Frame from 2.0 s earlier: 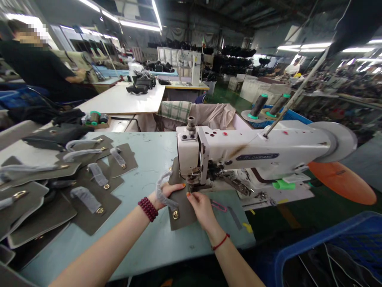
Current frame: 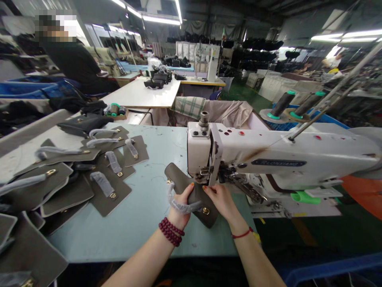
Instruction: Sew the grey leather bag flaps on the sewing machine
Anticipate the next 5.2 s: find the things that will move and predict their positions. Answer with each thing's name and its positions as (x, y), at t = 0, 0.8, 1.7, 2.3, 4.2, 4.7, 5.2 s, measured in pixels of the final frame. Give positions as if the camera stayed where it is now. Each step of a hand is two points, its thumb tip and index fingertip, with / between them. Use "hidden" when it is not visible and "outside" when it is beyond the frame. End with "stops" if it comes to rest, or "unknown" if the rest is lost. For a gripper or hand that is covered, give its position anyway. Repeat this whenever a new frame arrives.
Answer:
grey leather bag flap with wrapped handle: (192, 195) (190, 194) (190, 190) (186, 188) (180, 178) (177, 176) (174, 185)
left hand: (193, 184)/(191, 182) (196, 185)/(196, 185) (195, 187)/(196, 176) (192, 177)/(195, 171) unknown
right hand: (204, 187)/(204, 195) (204, 187)/(203, 195) (203, 190)/(200, 198) (196, 191)/(198, 202) (198, 186)/(193, 193) (196, 195)/(191, 204) (198, 189)/(193, 199)

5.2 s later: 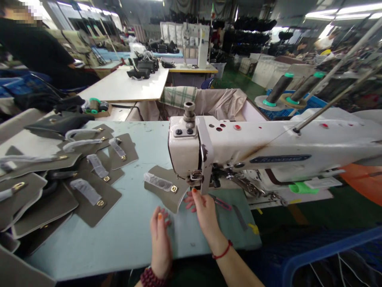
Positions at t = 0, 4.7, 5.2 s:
grey leather bag flap with wrapped handle: (165, 187) hidden (158, 214)
right hand: (192, 189)/(188, 199) (196, 200)/(190, 208) (183, 184)/(178, 194)

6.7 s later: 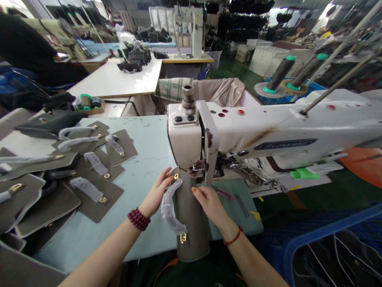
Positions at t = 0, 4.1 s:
grey leather bag flap with wrapped handle: (190, 217) (171, 151)
left hand: (172, 177)/(172, 169) (93, 219)/(86, 197)
right hand: (194, 188)/(201, 201) (186, 228)/(184, 203)

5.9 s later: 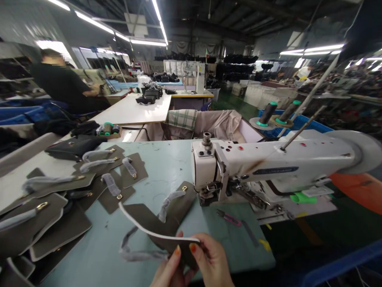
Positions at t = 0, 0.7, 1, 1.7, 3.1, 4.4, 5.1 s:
grey leather bag flap with wrapped handle: (177, 207) (177, 207) (177, 207) (177, 207) (177, 207) (177, 207) (176, 222)
grey leather bag flap with wrapped handle: (159, 231) (170, 213) (168, 211) (175, 217) (175, 216) (171, 207) (172, 211)
left hand: (176, 246)/(185, 234) (194, 190)/(194, 189) (195, 189)/(196, 188) (198, 200)/(197, 204) (197, 194)/(193, 199) (204, 208)/(208, 210) (172, 197)/(174, 194)
right hand: (193, 243)/(186, 246) (200, 204)/(198, 213) (202, 202)/(198, 210) (200, 203)/(195, 211) (198, 206)/(192, 212) (226, 214)/(223, 212) (234, 218)/(229, 216)

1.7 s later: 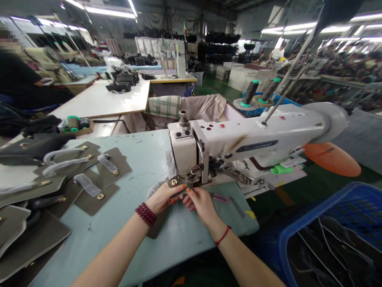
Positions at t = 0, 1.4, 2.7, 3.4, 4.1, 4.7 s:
grey leather bag flap with wrapped handle: (171, 164) (171, 164) (171, 164) (165, 210) (137, 169) (139, 169)
grey leather bag flap with wrapped handle: (165, 206) (164, 204) (160, 197) (158, 201) stops
pink thread snips: (221, 199) (221, 199) (221, 199) (220, 197) (181, 187) (225, 208)
left hand: (186, 185)/(186, 190) (185, 180)/(182, 186) (193, 193)/(198, 194) (159, 187)/(161, 184) (136, 179)/(135, 178) (140, 161)/(138, 158)
right hand: (188, 188)/(185, 197) (186, 191)/(181, 198) (215, 195)/(212, 193) (223, 197)/(219, 196) (184, 191)/(183, 190) (225, 207)/(223, 214)

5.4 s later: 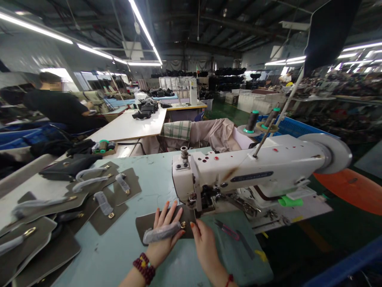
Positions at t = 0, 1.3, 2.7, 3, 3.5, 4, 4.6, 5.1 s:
grey leather bag flap with wrapped handle: (165, 226) (156, 222) (158, 222) (157, 223) (158, 217) (162, 212) (163, 220) (158, 220)
left hand: (179, 227)/(181, 208) (183, 217)/(184, 208) (186, 220)/(184, 211) (187, 218)/(184, 211) unknown
right hand: (192, 221)/(188, 225) (192, 212)/(185, 217) (193, 223)/(189, 236) (193, 224)/(189, 236) (192, 215)/(188, 228) (191, 208)/(187, 220) (190, 209)/(188, 223) (192, 211)/(190, 220)

